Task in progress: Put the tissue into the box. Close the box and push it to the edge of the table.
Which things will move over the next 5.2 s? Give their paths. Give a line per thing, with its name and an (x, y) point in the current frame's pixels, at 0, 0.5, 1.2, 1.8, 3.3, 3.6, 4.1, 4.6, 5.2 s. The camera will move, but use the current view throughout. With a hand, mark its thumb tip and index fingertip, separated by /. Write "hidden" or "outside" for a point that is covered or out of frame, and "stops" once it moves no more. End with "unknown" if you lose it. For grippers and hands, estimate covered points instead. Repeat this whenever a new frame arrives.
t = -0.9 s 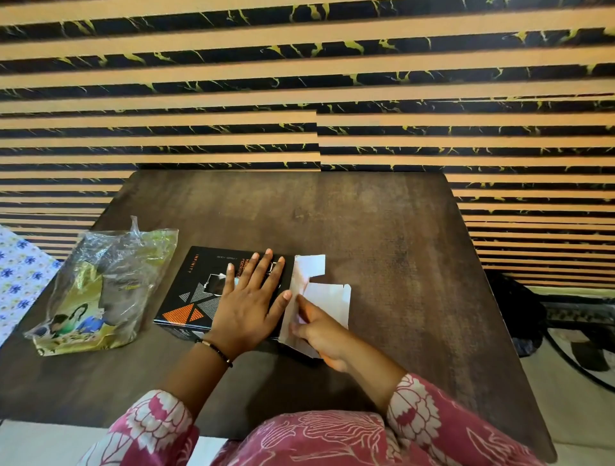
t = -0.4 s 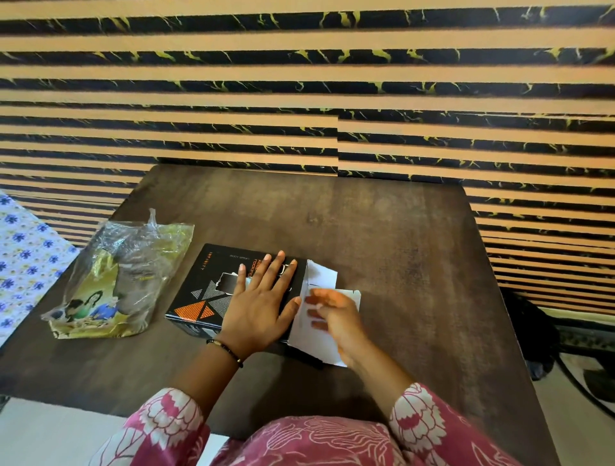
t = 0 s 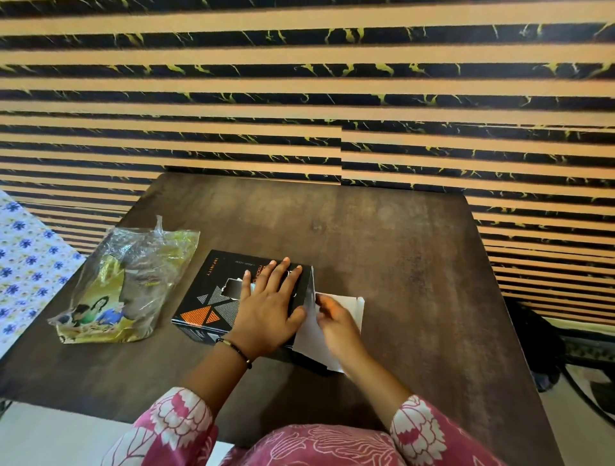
black and orange cardboard box: (248, 304) (246, 302) (243, 302) (246, 303) (246, 301) (256, 299) (296, 221) (314, 190) (309, 180)
left hand: (302, 303)/(298, 263) (311, 298)/(318, 280) (318, 324)/(320, 288) (313, 314)/(318, 287) (264, 288)/(270, 261) (239, 293)/(240, 266) (282, 205)/(283, 187) (307, 175)/(303, 158) (295, 171)/(293, 157)
right hand: (315, 309)/(306, 295) (313, 366)/(313, 310) (316, 326)/(331, 306) (340, 308)/(343, 285) (286, 298)/(300, 272) (261, 301)/(290, 283) (304, 214)/(321, 202) (334, 180)/(337, 165) (321, 179)/(318, 159)

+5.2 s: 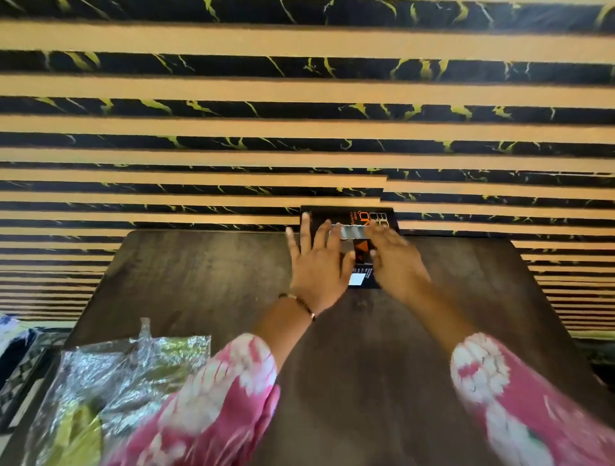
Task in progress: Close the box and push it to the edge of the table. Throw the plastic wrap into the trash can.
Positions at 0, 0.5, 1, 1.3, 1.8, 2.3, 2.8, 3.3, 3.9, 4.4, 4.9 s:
clear plastic wrap with yellow print: (111, 404) (145, 409) (225, 382) (280, 382) (295, 389) (284, 412) (285, 421) outside outside outside outside
left hand: (350, 251)/(334, 223) outside/(87, 440) outside/(132, 460) outside/(219, 463) outside outside outside outside outside outside outside
right hand: (375, 253)/(366, 223) outside/(235, 434) outside outside outside/(283, 441) outside outside outside outside outside outside

